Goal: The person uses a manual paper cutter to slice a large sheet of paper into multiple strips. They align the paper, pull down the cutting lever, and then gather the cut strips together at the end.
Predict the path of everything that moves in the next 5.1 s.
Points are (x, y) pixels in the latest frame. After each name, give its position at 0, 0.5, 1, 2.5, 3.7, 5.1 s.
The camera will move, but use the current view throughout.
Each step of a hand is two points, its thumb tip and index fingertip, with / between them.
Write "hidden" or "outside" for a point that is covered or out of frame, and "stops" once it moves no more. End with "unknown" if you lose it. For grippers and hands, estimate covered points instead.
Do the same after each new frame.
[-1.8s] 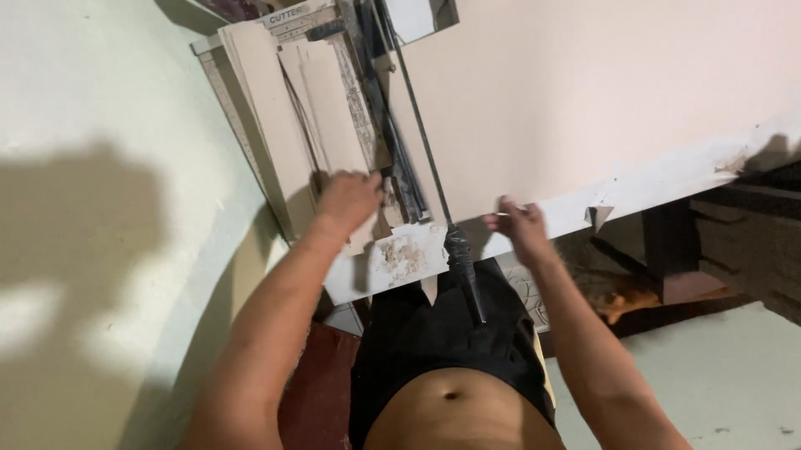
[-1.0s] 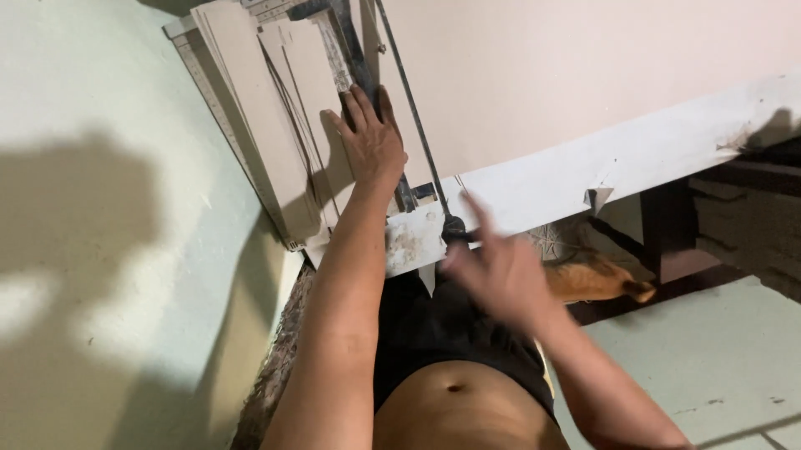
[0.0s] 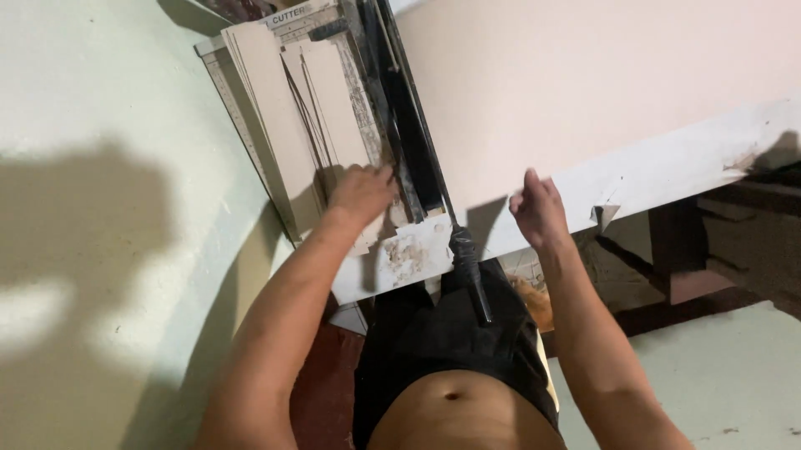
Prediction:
black-handled cutter lever: (447, 204) (447, 204) (440, 189) (447, 204) (447, 204) (444, 186)
beige paper strip: hidden hidden (400, 98) (325, 111) (325, 111) hidden
beige paper strip: hidden hidden hidden hidden (368, 126) (336, 113)
left hand: (378, 200)/(386, 196) (418, 173)/(396, 112) (413, 174)/(393, 110) (420, 175)/(394, 114) (403, 202)/(408, 201) (418, 180)/(398, 119)
right hand: (526, 172)/(528, 182) (489, 175)/(488, 181) (452, 260)/(462, 217) (492, 176)/(491, 182) (516, 163)/(524, 172) (455, 253)/(461, 214)

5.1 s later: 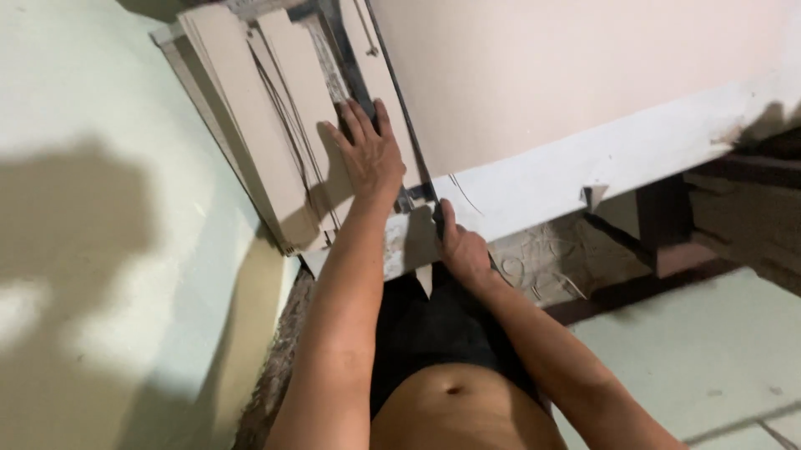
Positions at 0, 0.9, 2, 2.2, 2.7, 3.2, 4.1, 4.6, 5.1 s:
large beige paper sheet: (576, 69) (576, 69) (557, 62) (565, 62) (565, 62) (577, 70) (549, 68) (561, 59) (561, 54)
black-handled cutter lever: (427, 175) (436, 192) (433, 191) (422, 181) (438, 192) stops
beige paper strip: (382, 90) (313, 110) (305, 109) (305, 109) (305, 109) hidden hidden hidden hidden
beige paper strip: hidden hidden hidden (377, 91) (387, 98) (312, 117) (303, 108) (303, 108) hidden
beige paper strip: hidden hidden hidden hidden hidden hidden hidden (378, 84) (309, 127)
left hand: (399, 170)/(375, 107) (354, 187)/(367, 181) (394, 161)/(372, 97) (395, 162)/(371, 99) (408, 174)/(406, 165) (366, 199)/(378, 182) (401, 168)/(377, 104) (404, 163)/(395, 118) (355, 203)/(366, 192)
right hand: (441, 244)/(446, 203) (515, 148)/(511, 149) (439, 255)/(455, 199) (443, 243)/(444, 202) (468, 248)/(470, 208) (525, 146)/(531, 160) (443, 257)/(459, 199) (452, 267)/(475, 208) (567, 128)/(545, 148)

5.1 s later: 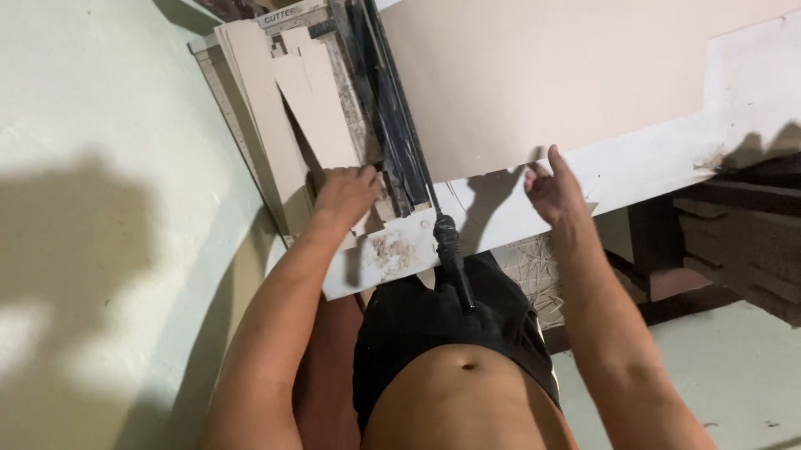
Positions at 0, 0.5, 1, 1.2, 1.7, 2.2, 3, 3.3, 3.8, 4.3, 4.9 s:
large beige paper sheet: (551, 77) (577, 72) (604, 66) (584, 70) (584, 97) (512, 100) (530, 102) (527, 102) (528, 92) (536, 79) (520, 96)
beige paper strip: (322, 131) (319, 122) (313, 117) (311, 116) (304, 110) hidden hidden hidden hidden hidden hidden
beige paper strip: hidden hidden hidden hidden hidden hidden hidden hidden hidden (393, 107) (317, 117)
left hand: (358, 204)/(369, 195) (362, 190)/(367, 174) (369, 175)/(342, 143) (366, 163)/(323, 138) (350, 163)/(310, 131) (378, 166)/(362, 123) (395, 162)/(385, 120) (410, 173)/(384, 106) (402, 169)/(382, 116) (425, 156)/(411, 181) (387, 175)/(391, 151)

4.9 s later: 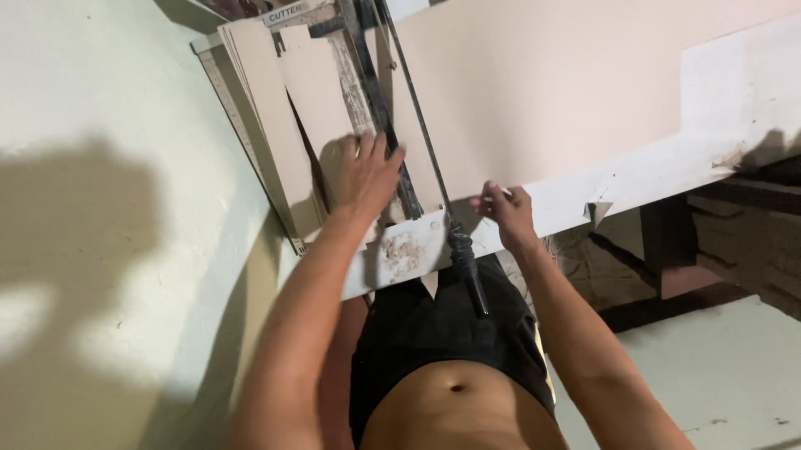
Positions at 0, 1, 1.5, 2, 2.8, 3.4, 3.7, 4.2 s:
large beige paper sheet: (536, 94) (546, 85) (549, 86) (525, 86) (532, 77) (536, 89) (523, 88) (517, 87)
beige paper strip: hidden (400, 102) (334, 123) (325, 114) (325, 114) hidden hidden hidden
beige paper strip: hidden hidden hidden hidden (403, 95) (329, 120) (324, 111) (324, 111)
left hand: (396, 177)/(400, 152) (417, 182)/(401, 121) (372, 202)/(378, 202) (426, 170)/(402, 111) (401, 155)/(407, 110) (378, 198)/(384, 187) (426, 173)/(403, 117) (410, 173)/(396, 113)
right hand: (489, 183)/(487, 190) (447, 277)/(473, 223) (519, 161)/(522, 170) (486, 164)/(485, 170) (444, 278)/(479, 214) (511, 184)/(517, 193) (485, 168)/(485, 169) (442, 273)/(463, 218)

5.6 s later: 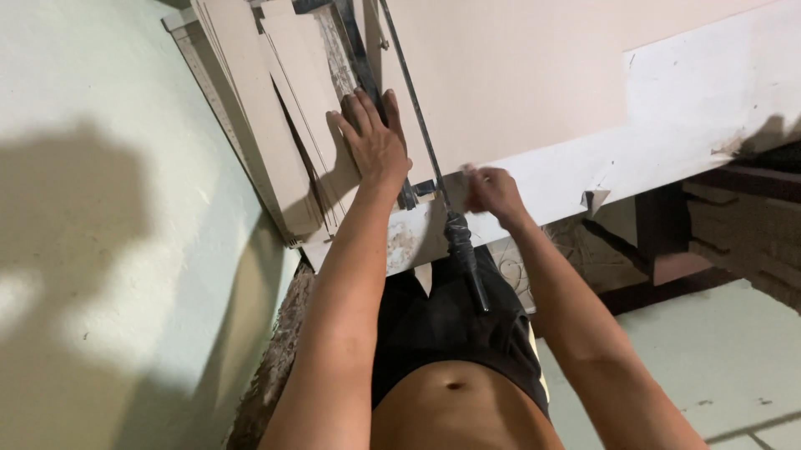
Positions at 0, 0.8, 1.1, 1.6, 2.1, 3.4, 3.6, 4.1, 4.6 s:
large beige paper sheet: (507, 77) (507, 61) (505, 57) (498, 60) (483, 58) (478, 67) (468, 66) (480, 61) (480, 61)
black-handled cutter lever: (444, 191) (444, 191) (444, 191) (444, 191) (442, 189) (452, 188) (452, 188) (428, 167) (446, 190)
beige paper strip: hidden (395, 92) (324, 107) (313, 102) (313, 102) hidden hidden hidden hidden
beige paper strip: hidden hidden hidden hidden hidden hidden hidden (385, 72) (381, 103)
left hand: (409, 162)/(387, 95) (407, 144)/(413, 143) (381, 211)/(371, 209) (421, 163)/(394, 102) (405, 164)/(385, 98) (407, 158)/(397, 101) (401, 158)/(386, 95) (403, 160)/(386, 99) (411, 198)/(412, 212)
right hand: (467, 164)/(464, 185) (479, 233)/(477, 215) (504, 140)/(510, 156) (471, 160)/(469, 169) (431, 262)/(466, 202) (470, 162)/(468, 166) (465, 166)/(463, 184) (446, 243)/(452, 201) (501, 159)/(505, 164)

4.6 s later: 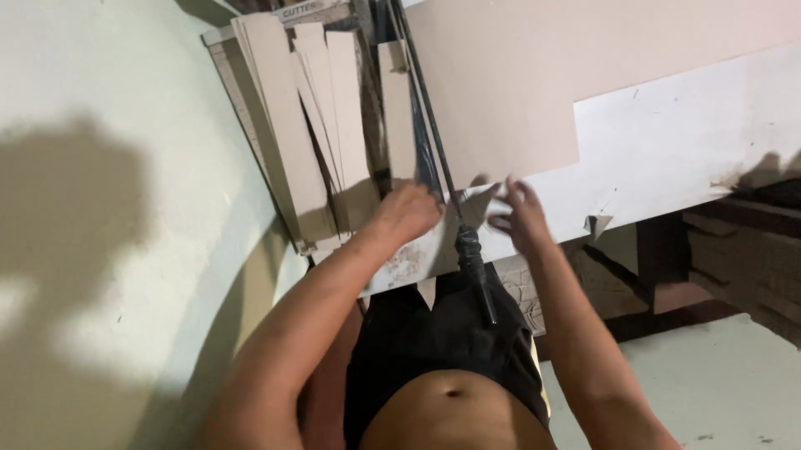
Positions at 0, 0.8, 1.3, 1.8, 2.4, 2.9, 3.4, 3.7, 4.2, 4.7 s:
large beige paper sheet: (496, 87) (473, 98) (484, 96) (483, 95) (462, 91) (466, 89) (467, 87) (471, 114) (451, 102) (458, 92)
black-handled cutter lever: (456, 204) (456, 204) (446, 194) (456, 204) (456, 204) (441, 185) (454, 206) (454, 206) (454, 206) (442, 184)
beige paper strip: (399, 119) (325, 123) stops
beige paper strip: hidden hidden (409, 103) (368, 122) (346, 96) (346, 96) (346, 96) hidden hidden hidden
beige paper strip: hidden hidden hidden hidden hidden (402, 94) (407, 109) (348, 123) (346, 114) (346, 114)
left hand: (421, 210)/(421, 223) (419, 179)/(404, 119) (417, 179)/(406, 117) (406, 206)/(406, 218) (423, 171)/(405, 111) (414, 168)/(404, 110) (434, 188)/(425, 202) (386, 192)/(389, 192) (424, 173)/(405, 116) (416, 175)/(403, 114)
right hand: (510, 177)/(513, 183) (473, 194)/(473, 209) (451, 259)/(465, 217) (510, 170)/(512, 181) (478, 173)/(470, 185) (452, 253)/(462, 215) (507, 182)/(531, 161) (527, 181)/(534, 153) (504, 177)/(509, 143) (455, 255)/(461, 216)

